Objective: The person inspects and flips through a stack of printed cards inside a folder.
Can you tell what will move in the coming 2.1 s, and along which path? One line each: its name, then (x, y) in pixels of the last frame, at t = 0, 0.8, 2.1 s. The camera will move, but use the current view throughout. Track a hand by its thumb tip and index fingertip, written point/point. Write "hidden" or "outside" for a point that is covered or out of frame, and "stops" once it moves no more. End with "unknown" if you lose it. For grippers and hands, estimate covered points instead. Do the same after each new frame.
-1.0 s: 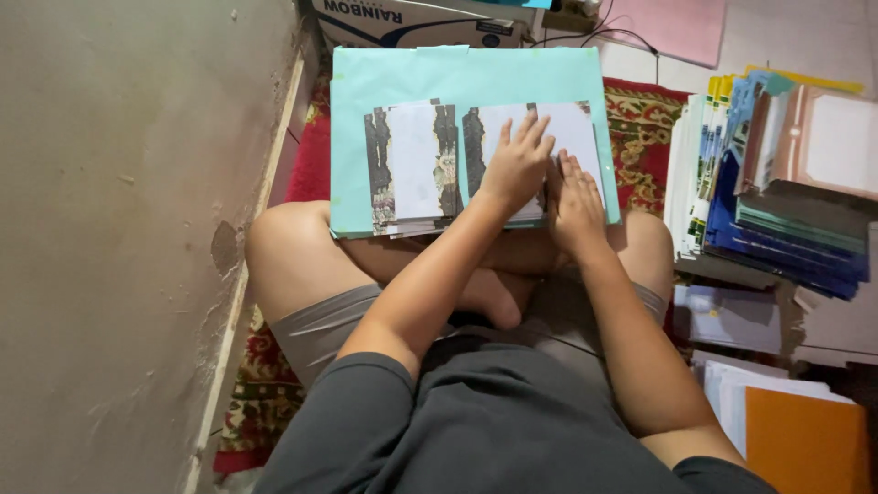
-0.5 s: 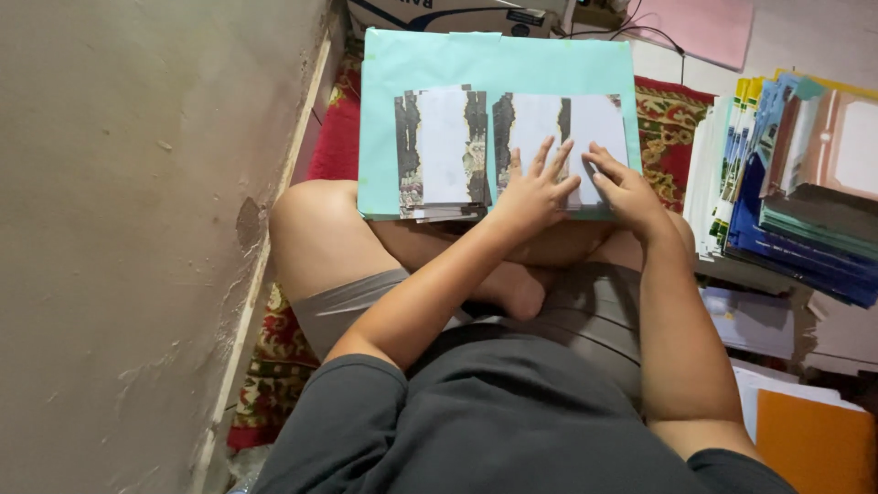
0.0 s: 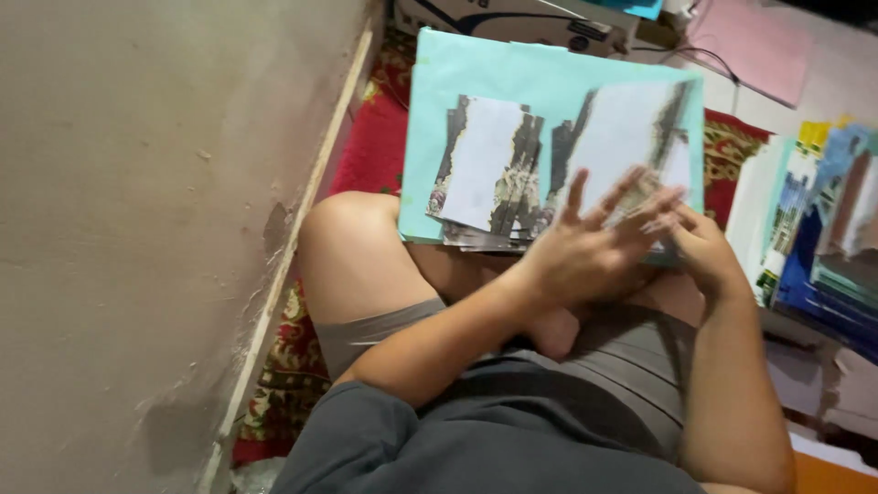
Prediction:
white card with dark floral border: (620, 151) (492, 158) (492, 158)
left hand: (635, 237)/(671, 211) (625, 233)/(642, 200) (634, 218)/(646, 179)
right hand: (650, 212)/(646, 192) (644, 221)/(643, 195) (688, 226)/(705, 200)

